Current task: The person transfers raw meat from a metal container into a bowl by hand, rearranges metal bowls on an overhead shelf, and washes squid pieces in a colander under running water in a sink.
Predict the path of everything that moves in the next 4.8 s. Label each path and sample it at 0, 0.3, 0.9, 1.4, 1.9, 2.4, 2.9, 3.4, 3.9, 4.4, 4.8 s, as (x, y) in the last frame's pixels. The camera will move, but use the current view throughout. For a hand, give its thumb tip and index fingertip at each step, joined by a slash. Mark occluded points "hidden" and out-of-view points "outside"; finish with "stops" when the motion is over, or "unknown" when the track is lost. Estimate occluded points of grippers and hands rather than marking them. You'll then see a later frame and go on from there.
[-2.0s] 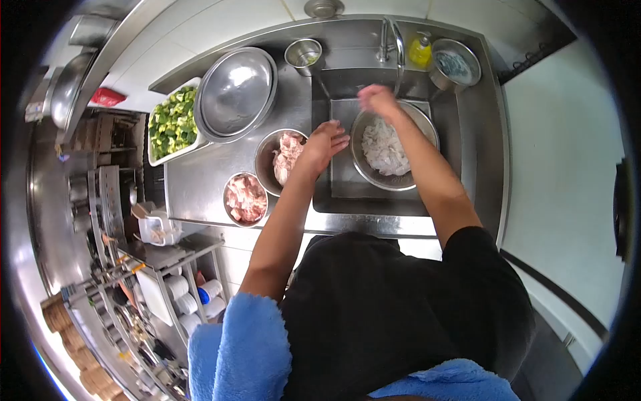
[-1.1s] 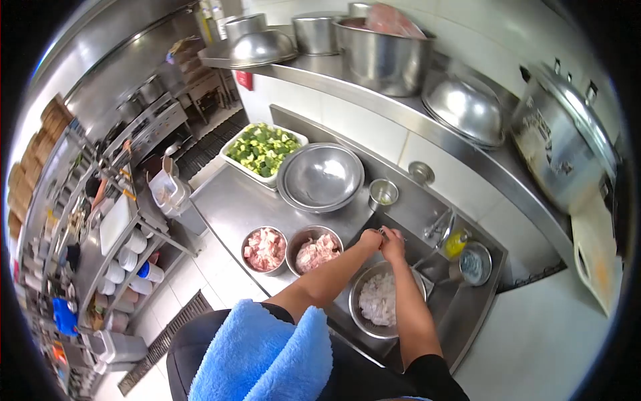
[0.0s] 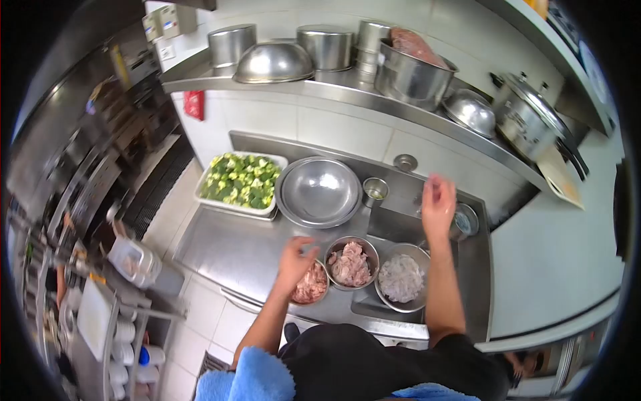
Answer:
batch of raw pink meat pieces: (309, 285) (309, 285) (309, 285) (309, 285) (309, 285) (309, 285) (309, 285) (309, 285) (309, 285) (297, 277) (299, 281)
left hand: (317, 250)/(312, 241) (243, 248)/(240, 243) (223, 281)/(222, 278) (228, 290)/(226, 286) (235, 288)/(232, 284) (236, 290)/(233, 285) (238, 294)/(233, 293) (249, 292)/(241, 289) (278, 291)/(269, 283) (293, 291)/(305, 299) (300, 295)/(306, 290)
right hand: (428, 186)/(432, 179) (421, 40)/(434, 34) (400, 60)/(395, 56) (400, 50)/(397, 51) (399, 49)/(397, 49) (404, 44)/(402, 45) (395, 34)/(397, 28) (385, 254)/(390, 239) (321, 279)/(323, 266) (294, 288)/(303, 260) (299, 288)/(298, 264)

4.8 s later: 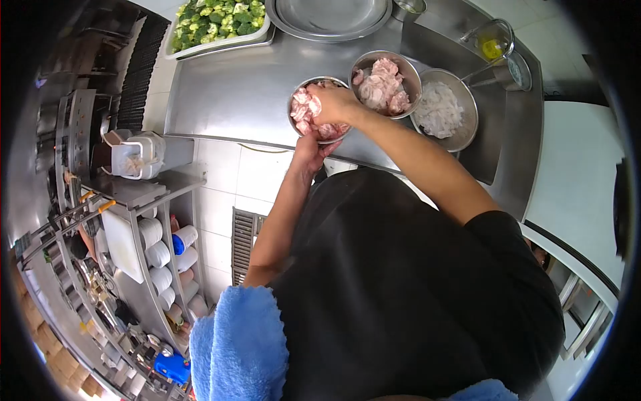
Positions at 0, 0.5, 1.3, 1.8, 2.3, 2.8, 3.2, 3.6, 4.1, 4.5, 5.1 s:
small cylindrical steel container: (320, 110) (309, 91) (392, 58) (390, 57) (394, 59) (391, 44) (392, 40) (389, 32) stops
batch of raw pink meat pieces: (316, 112) (305, 91) (398, 90) (394, 87) (389, 89) (398, 75) (398, 72) (399, 63) (404, 56) (400, 54) (397, 55)
left hand: (320, 130)/(327, 121) (305, 117)/(300, 100) (366, 79)/(352, 41) (368, 82)/(353, 45) (370, 76)/(358, 38) (366, 64)/(351, 30) (368, 60)/(356, 25) (362, 52)/(348, 19) (364, 47)/(352, 12) (367, 47)/(352, 10) (363, 50)/(349, 16)
right hand: (318, 122)/(311, 89) (317, 102)/(311, 69) (406, 97)/(419, 79) (386, 88)/(403, 61) (394, 103)/(392, 83) (405, 107)/(409, 82) (398, 110)/(397, 98) (403, 95)/(409, 74) (394, 92)/(388, 78) (371, 88)/(369, 81) (374, 94)/(374, 87)

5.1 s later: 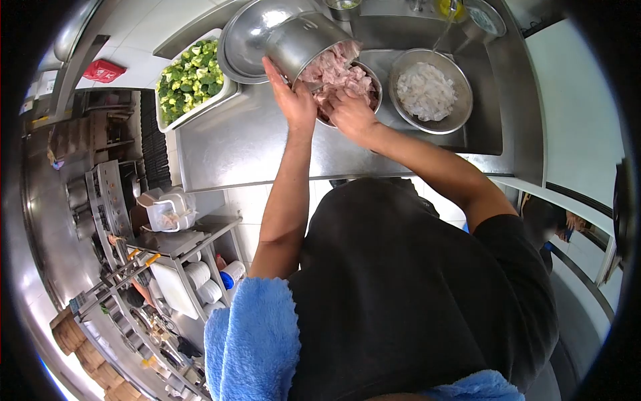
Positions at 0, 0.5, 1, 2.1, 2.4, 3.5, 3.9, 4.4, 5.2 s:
small cylindrical steel container: (309, 48) (306, 49) (303, 59) (309, 59) (304, 51) (310, 50) (313, 56) (313, 61) (290, 59)
batch of raw pink meat pieces: (332, 68) (331, 68) (316, 73) (320, 72) (310, 62) (300, 51) (305, 60) (306, 67) (326, 80)
left hand: (296, 81)/(264, 60) (293, 80)/(262, 58) (295, 91)/(267, 69) (295, 89)/(268, 70) (290, 82)/(260, 62) (297, 80)/(277, 57) (294, 83)/(272, 59) (293, 83)/(272, 60) (289, 95)/(250, 78)
right hand: (330, 112)/(329, 104) (326, 108)/(325, 103) (311, 83)/(323, 46) (347, 118)/(336, 97) (339, 116)/(328, 99) (297, 52)/(312, 25) (301, 45)/(305, 29) (298, 50)/(294, 44) (355, 78)/(358, 73)

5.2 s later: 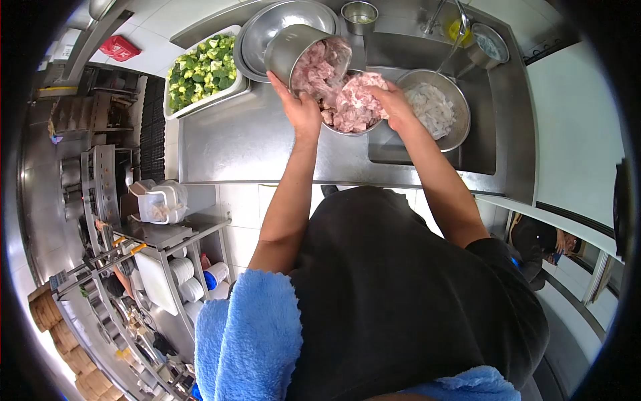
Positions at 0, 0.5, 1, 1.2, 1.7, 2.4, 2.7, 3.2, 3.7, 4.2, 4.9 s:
small cylindrical steel container: (307, 61) (304, 57) (308, 55) (298, 55) (293, 59) (322, 57) (331, 56) (311, 48) (310, 50) (301, 51) (309, 48)
batch of raw pink meat pieces: (338, 85) (313, 62) (322, 54) (306, 56) (289, 62) (326, 86) (343, 100) (330, 100) (337, 105) stops
left hand: (302, 94)/(268, 73) (299, 89)/(263, 70) (299, 87)/(267, 66) (289, 87)/(255, 68) (284, 91)/(253, 72) (301, 90)/(279, 62) (309, 89)/(288, 60) (294, 80)/(270, 53) (293, 81)/(268, 54) (286, 84)/(258, 59) (295, 78)/(270, 57)
right hand: (365, 87)/(367, 84) (340, 106)/(353, 83) (340, 112)/(352, 87) (344, 112)/(355, 89) (328, 128)/(326, 102) (303, 83)/(310, 62) (316, 84)/(318, 66) (353, 113)/(346, 98) (346, 116)/(342, 96) (336, 135)/(330, 112) (342, 109)/(347, 85)

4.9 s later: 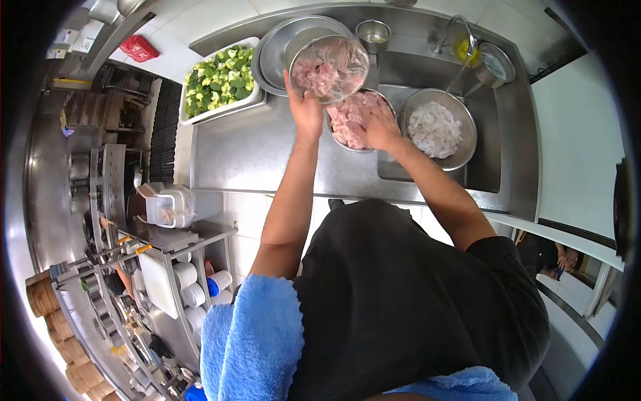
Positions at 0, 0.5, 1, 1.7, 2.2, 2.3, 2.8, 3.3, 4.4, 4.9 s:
small cylindrical steel container: (327, 65) (342, 64) (343, 74) (340, 64) (325, 65) (325, 66) (311, 65) (314, 68) (300, 71) (300, 75)
left hand: (312, 94)/(289, 71) (320, 89)/(300, 65) (317, 96)/(302, 70) (318, 95)/(297, 63) (309, 95)/(286, 68) (308, 96)/(285, 68) (296, 95)/(271, 70) (296, 98)/(272, 72) (283, 101)/(257, 78) (282, 105)/(258, 83)
right hand: (355, 126)/(361, 103) (327, 70)/(334, 63) (313, 76)/(310, 66) (349, 111)/(341, 96) (356, 117)/(353, 108) (354, 113)/(350, 105) (343, 121)/(339, 105) (348, 125)/(342, 107) (334, 125)/(336, 108) (336, 136)/(332, 119)

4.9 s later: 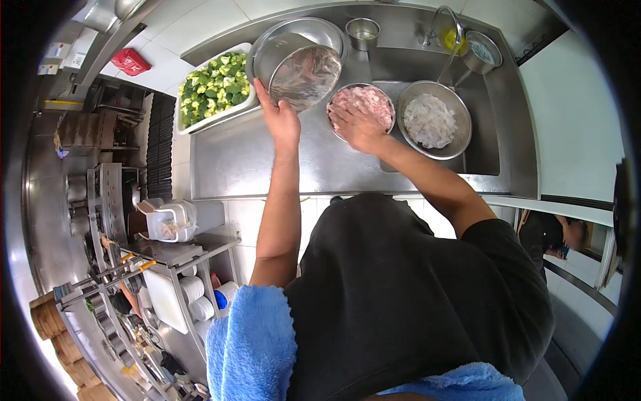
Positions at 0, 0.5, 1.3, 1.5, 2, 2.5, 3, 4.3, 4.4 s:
small cylindrical steel container: (298, 72) (292, 80) (437, 92) (418, 88) (397, 81) (390, 82) (389, 84) stops
left hand: (283, 103)/(258, 82) (278, 106)/(266, 86) (434, 111)/(431, 106) (420, 108)/(419, 105) (393, 95)/(372, 90) (386, 91)/(383, 93) (387, 90)/(385, 92) (424, 73)/(430, 72) (424, 75)/(430, 74)
right hand: (338, 130)/(332, 114) (361, 132)/(362, 116) (482, 145)/(481, 145) (481, 139)/(480, 140) (473, 119)/(473, 119) (451, 85)/(449, 81) (438, 87)/(435, 86) (426, 67)/(418, 74) (430, 70)/(419, 76)

